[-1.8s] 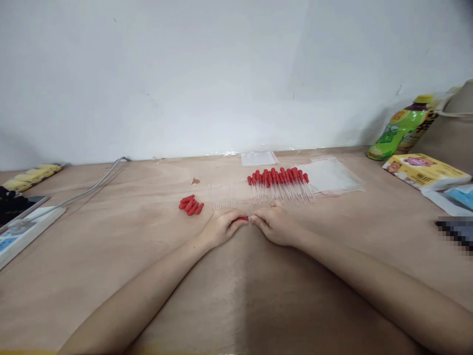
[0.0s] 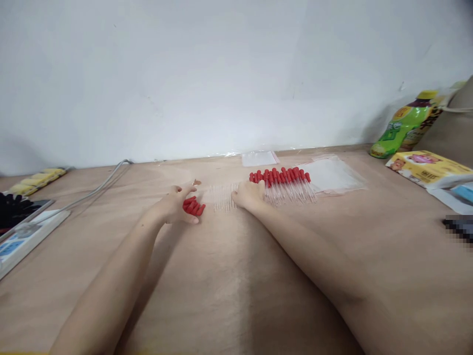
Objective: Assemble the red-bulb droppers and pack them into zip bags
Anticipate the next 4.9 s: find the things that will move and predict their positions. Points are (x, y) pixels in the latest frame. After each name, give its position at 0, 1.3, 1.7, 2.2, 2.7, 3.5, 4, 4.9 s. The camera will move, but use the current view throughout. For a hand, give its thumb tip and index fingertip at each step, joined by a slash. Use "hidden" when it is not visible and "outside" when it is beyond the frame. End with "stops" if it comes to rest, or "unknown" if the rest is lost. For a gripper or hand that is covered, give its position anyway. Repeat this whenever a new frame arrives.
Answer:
red rubber bulb: hidden hidden hidden (233, 209) (241, 211) (245, 224) (244, 226) (269, 178)
clear glass dropper tube: hidden hidden (255, 196) (265, 208) (256, 215) (257, 223) (258, 225) (270, 194)
pile of red rubber bulbs: (194, 207) (202, 202) stops
left hand: (200, 220)/(197, 191) (209, 187)/(205, 194) (210, 192)/(204, 192) (233, 206)/(233, 201) (243, 214)/(239, 209) (248, 225)/(251, 225) (250, 230)/(252, 228) (240, 222)/(240, 221)
right hand: (235, 191)/(240, 195) (245, 195)/(249, 198) (259, 197)/(262, 199) (276, 216)/(270, 211) (267, 220)/(263, 219) (266, 223)/(260, 224) (266, 224)/(262, 228) (269, 185)/(271, 194)

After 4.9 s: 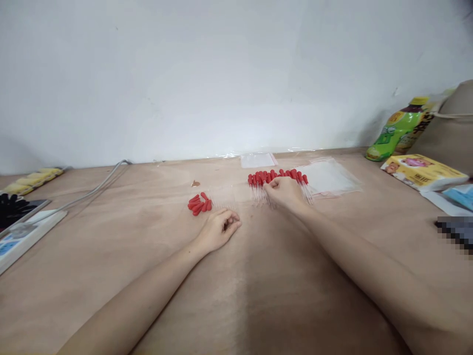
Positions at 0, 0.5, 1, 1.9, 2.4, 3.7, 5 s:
red rubber bulb: (267, 179) (257, 178) hidden hidden hidden hidden hidden
clear glass dropper tube: (268, 195) (258, 195) hidden hidden hidden hidden hidden
red rubber bulb: hidden hidden hidden (237, 215) (239, 212) (242, 224) (255, 180)
clear glass dropper tube: hidden hidden hidden (256, 209) (252, 215) (254, 223) (254, 196)
left hand: (239, 223)/(239, 222) (237, 220)/(237, 220) (207, 195)/(200, 196) (243, 217)/(237, 213) (243, 215)/(242, 213) (247, 227)/(249, 223) (243, 224)/(247, 223)
right hand: (267, 187)/(269, 196) (252, 183)/(258, 189) (232, 196)/(237, 197) (265, 213)/(262, 212) (260, 219)/(259, 221) (257, 221)/(261, 230) (253, 185)/(257, 191)

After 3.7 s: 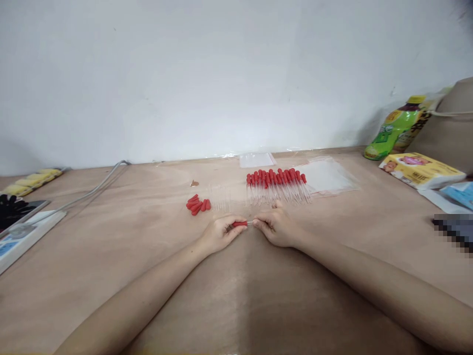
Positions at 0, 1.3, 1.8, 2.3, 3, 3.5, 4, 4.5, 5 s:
red rubber bulb: (240, 224) (253, 180) hidden hidden hidden hidden hidden hidden hidden
clear glass dropper tube: (252, 223) (253, 195) hidden hidden hidden hidden hidden hidden hidden
red rubber bulb: hidden hidden hidden hidden (196, 202) (236, 227) (235, 224) (239, 220) (242, 225)
clear glass dropper tube: hidden hidden hidden hidden (246, 198) (264, 206) (259, 217) (255, 220) (253, 225)
left hand: (245, 227)/(247, 223) (242, 224)/(245, 222) (242, 224)/(245, 223) (212, 205)/(204, 197) (208, 206)/(203, 202) (235, 219)/(237, 220) (243, 225)/(241, 226) (244, 224)/(243, 221) (244, 228)/(248, 225)
right hand: (255, 221)/(259, 229) (252, 185)/(256, 190) (243, 192)/(248, 194) (243, 194)/(250, 193) (254, 203)/(257, 205) (278, 214)/(270, 209) (269, 221)/(267, 221) (265, 224)/(262, 223) (263, 228)/(257, 227)

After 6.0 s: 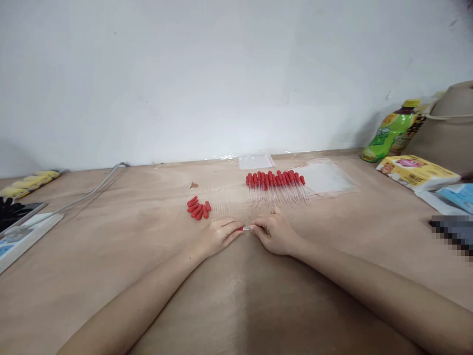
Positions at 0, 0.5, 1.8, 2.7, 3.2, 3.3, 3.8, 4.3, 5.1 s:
red rubber bulb: (240, 229) (247, 194) (244, 183) stops
clear glass dropper tube: (248, 228) (258, 202) hidden hidden hidden hidden hidden hidden hidden
red rubber bulb: hidden hidden (177, 196) (239, 215) (238, 216) (237, 216) (241, 225) (240, 228) (257, 197)
clear glass dropper tube: hidden hidden hidden (257, 212) (253, 218) (254, 217) (252, 224) (253, 227) (268, 207)
left hand: (241, 231)/(245, 228) (236, 223)/(236, 224) (189, 195)/(187, 198) (238, 218)/(243, 217) (238, 218)/(241, 216) (241, 220)/(242, 216) (243, 225)/(246, 225) (246, 232)/(248, 231) (241, 227)/(243, 221)
right hand: (252, 226)/(254, 234) (256, 204)/(261, 212) (234, 201)/(237, 204) (268, 218)/(264, 216) (264, 222)/(259, 220) (264, 222)/(259, 221) (263, 226)/(257, 226) (262, 225)/(258, 229) (268, 212)/(271, 221)

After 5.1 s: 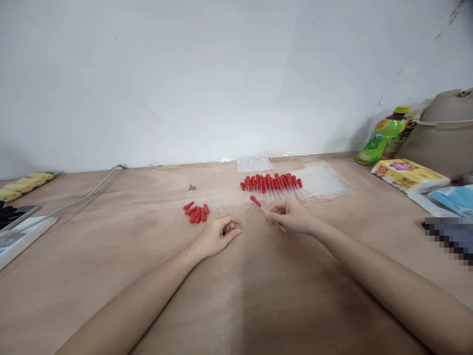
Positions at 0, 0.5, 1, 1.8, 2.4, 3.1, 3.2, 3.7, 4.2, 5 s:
red rubber bulb: (255, 200) (264, 184) hidden hidden hidden hidden hidden hidden hidden hidden
red rubber bulb: hidden hidden (201, 202) (210, 196) (237, 221) (241, 230) (241, 231) (238, 229) (239, 231) (261, 182)
clear glass dropper tube: hidden hidden hidden (235, 203) (251, 221) (251, 228) (251, 229) (252, 228) (251, 231) hidden
left hand: (240, 230)/(242, 224) (240, 232)/(243, 229) (212, 202)/(210, 206) (210, 200)/(210, 197) (242, 224)/(243, 225) (244, 232)/(247, 233) stops
right hand: (267, 215)/(269, 224) (259, 188)/(266, 197) (225, 202)/(227, 205) (239, 208)/(240, 208) (261, 225)/(258, 225) (262, 227)/(255, 228) (262, 227)/(256, 228) (261, 227)/(256, 230) (256, 228)/(256, 234) (258, 185)/(261, 194)

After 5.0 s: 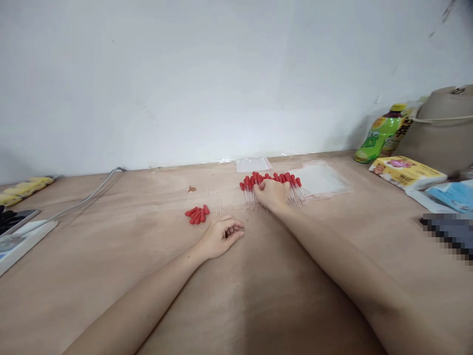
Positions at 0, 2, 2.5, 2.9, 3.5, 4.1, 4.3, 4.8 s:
clear glass dropper tube: hidden (250, 200) (258, 210) (262, 217) (254, 226) (253, 229) stops
pile of red rubber bulbs: (197, 214) (214, 208) stops
left hand: (243, 233)/(245, 230) (210, 199)/(214, 194) (206, 196)/(205, 191) (238, 232)/(244, 227) (240, 228)/(243, 226) (243, 234)/(246, 235) stops
right hand: (257, 185)/(260, 194) (255, 207)/(256, 208) (267, 217)/(259, 212) (273, 222)/(268, 221) (265, 230)/(262, 230) (265, 228)/(259, 230) (266, 229)/(259, 231) (259, 230)/(262, 239)

